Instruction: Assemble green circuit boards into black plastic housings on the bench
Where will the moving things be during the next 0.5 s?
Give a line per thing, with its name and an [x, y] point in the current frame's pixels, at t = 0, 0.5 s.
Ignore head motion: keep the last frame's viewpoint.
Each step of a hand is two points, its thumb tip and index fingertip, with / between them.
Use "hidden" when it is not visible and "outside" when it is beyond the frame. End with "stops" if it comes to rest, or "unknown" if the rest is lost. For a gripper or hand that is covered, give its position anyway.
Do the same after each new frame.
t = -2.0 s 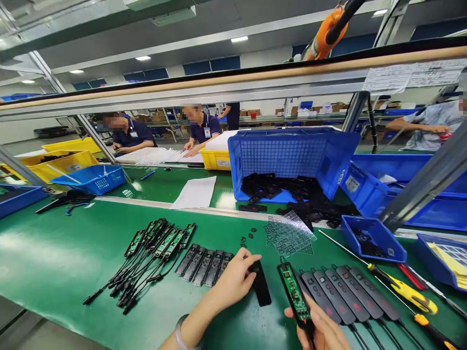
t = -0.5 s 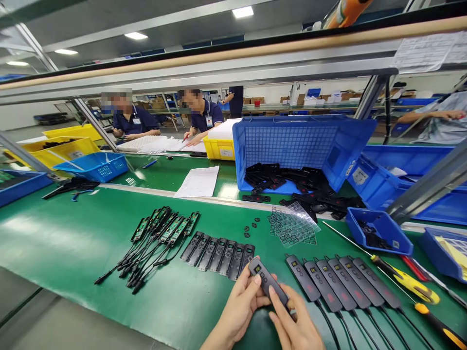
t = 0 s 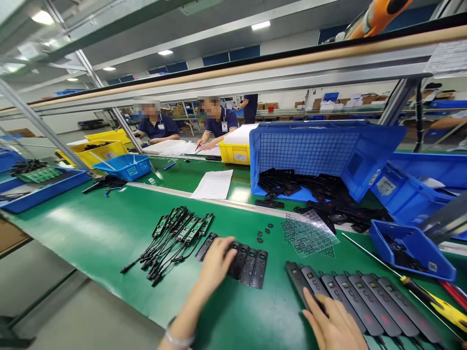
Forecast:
circuit board in black housing with cable: [207, 225] [220, 232]
left hand: [234, 250]/[235, 241] [213, 246]/[213, 249]
right hand: [305, 316]/[304, 291] [278, 320]/[270, 289]

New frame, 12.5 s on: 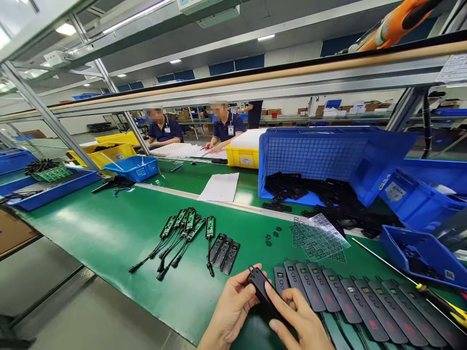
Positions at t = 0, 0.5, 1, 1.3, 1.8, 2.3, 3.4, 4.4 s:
circuit board in black housing with cable: [269, 297] [269, 296] [263, 298] [258, 291] [266, 284] hidden [270, 278] [270, 278]
circuit board in black housing with cable: [210, 227] [210, 227] [210, 227] [210, 227] [209, 225] [271, 264] [263, 293] [262, 289]
black plastic cover: [230, 258] [230, 258] [230, 258] [230, 258] [230, 258] [229, 260] [260, 290] [257, 288]
left hand: [256, 285]/[260, 266] [255, 281]/[258, 268] [253, 281]/[252, 270] [254, 282]/[253, 263] [219, 238]/[215, 228] [236, 249]/[243, 243] [254, 281]/[254, 264] [245, 275]/[242, 263]
right hand: [276, 317]/[266, 284] [276, 319]/[260, 290] [276, 308]/[272, 298] [267, 325]/[253, 301] [270, 304]/[262, 279] [286, 269]/[267, 261] [273, 305]/[262, 273] [270, 310]/[263, 298]

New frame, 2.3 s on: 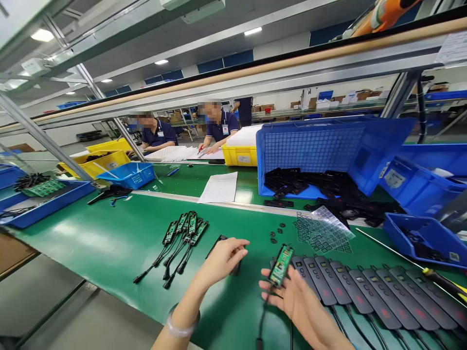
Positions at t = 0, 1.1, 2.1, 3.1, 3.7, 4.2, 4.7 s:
circuit board in black housing with cable: [281, 264] [276, 297] [280, 294] [249, 290] [258, 285] stops
circuit board in black housing with cable: hidden [199, 233] [199, 233] [199, 233] [231, 240] [287, 268] [261, 294]
black plastic cover: [236, 262] [270, 294] [272, 291] hidden hidden hidden hidden
black plastic cover: [227, 259] [227, 259] [227, 259] [227, 259] [227, 259] [227, 266] [253, 292]
left hand: [241, 250]/[248, 244] [264, 282]/[262, 265] [254, 277]/[250, 264] [232, 262]/[235, 255] [222, 249]/[222, 235] [223, 255]/[232, 243] [246, 285]/[247, 265]
right hand: [295, 267]/[275, 259] [285, 305]/[271, 273] [283, 309]/[274, 298] [260, 306]/[252, 281] [268, 293]/[258, 266] [298, 272]/[279, 267] [267, 303]/[253, 275]

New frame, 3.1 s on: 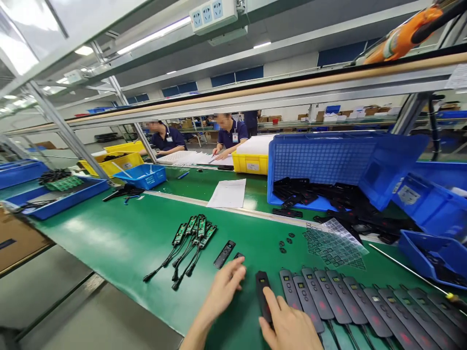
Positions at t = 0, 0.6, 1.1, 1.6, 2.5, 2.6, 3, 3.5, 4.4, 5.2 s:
circuit board in black housing with cable: [264, 295] [282, 284] stops
circuit board in black housing with cable: [208, 236] [242, 245] [301, 275] [274, 301] [269, 290] [264, 291] [246, 296] [271, 282] stops
circuit board in black housing with cable: hidden [208, 237] [208, 237] [208, 237] [208, 237] [208, 237] [208, 237] [215, 235] [275, 274] [276, 293]
black plastic cover: [237, 261] [237, 261] [238, 271] [269, 297] [268, 290] [264, 291] [246, 296] hidden hidden hidden
black plastic cover: [224, 254] [224, 254] [224, 254] [224, 254] [224, 254] [224, 254] [224, 254] [224, 254] [249, 281] [272, 291]
left hand: [242, 267]/[244, 261] [232, 254]/[232, 239] [232, 260]/[241, 249] [260, 290]/[258, 271] [257, 278]/[255, 260] [257, 279]/[256, 263] [247, 283]/[244, 260] [212, 247]/[213, 248] [245, 266]/[243, 256] [263, 280]/[263, 266]
right hand: [269, 316]/[261, 290] [281, 301]/[268, 274] [313, 281]/[292, 275] [279, 312]/[264, 281] [285, 313]/[269, 292] [279, 317]/[265, 297] [251, 324]/[245, 300] [251, 320]/[245, 296] [284, 287]/[273, 266] [284, 313]/[267, 282]

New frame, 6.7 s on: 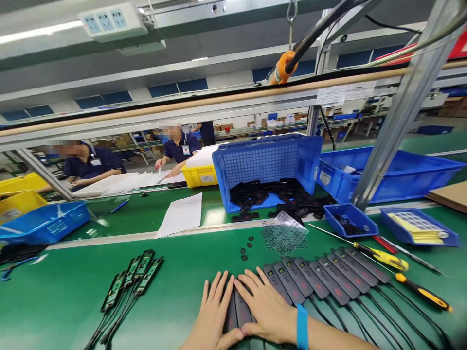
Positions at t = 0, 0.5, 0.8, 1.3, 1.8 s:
circuit board in black housing with cable: [243, 307] [244, 296] [243, 291] hidden hidden
circuit board in black housing with cable: [231, 311] [230, 305] [230, 301] [230, 295] [228, 301]
dark controller with cable: [277, 285] [277, 292] [271, 301] stops
dark controller with cable: [330, 282] [330, 282] [330, 282] [320, 291] [316, 293]
dark controller with cable: [340, 277] [340, 277] [340, 277] [336, 295] [332, 299]
dark controller with cable: [350, 272] [350, 272] [350, 272] [346, 282] [342, 293]
left hand: [242, 339]/[233, 281] [248, 326]/[244, 280] [255, 338]/[246, 274] [267, 330]/[266, 282] [261, 343]/[257, 285]
right hand: [239, 348]/[233, 283] [284, 336]/[270, 270] [286, 340]/[269, 274] [340, 322]/[317, 271] [339, 308]/[323, 265]

